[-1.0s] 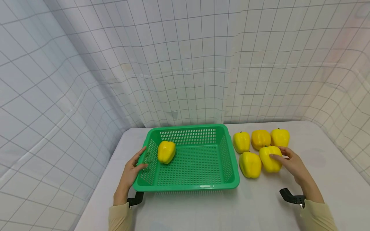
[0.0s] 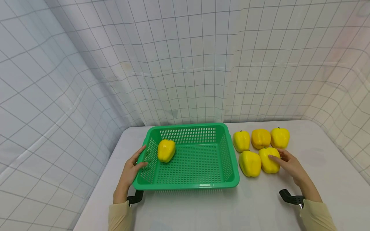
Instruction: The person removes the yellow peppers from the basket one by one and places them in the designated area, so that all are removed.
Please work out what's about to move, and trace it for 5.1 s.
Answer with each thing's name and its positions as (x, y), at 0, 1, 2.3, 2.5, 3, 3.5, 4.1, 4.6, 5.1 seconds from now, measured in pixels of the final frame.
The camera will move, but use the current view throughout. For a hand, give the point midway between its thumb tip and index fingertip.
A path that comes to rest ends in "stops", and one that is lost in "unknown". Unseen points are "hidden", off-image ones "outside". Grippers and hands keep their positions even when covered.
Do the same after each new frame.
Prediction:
right hand: (267, 153) (265, 143) (197, 139) (190, 141) (176, 143) (167, 145) (162, 146) stops

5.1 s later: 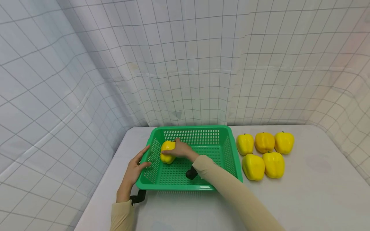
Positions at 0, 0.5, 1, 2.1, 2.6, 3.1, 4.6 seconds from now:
yellow bell pepper: (169, 153) (170, 154) (177, 154) (183, 152) (191, 146) (217, 143) (291, 148)
right hand: (163, 147) (164, 148) (169, 149) (176, 147) (184, 141) (208, 137) (288, 144)

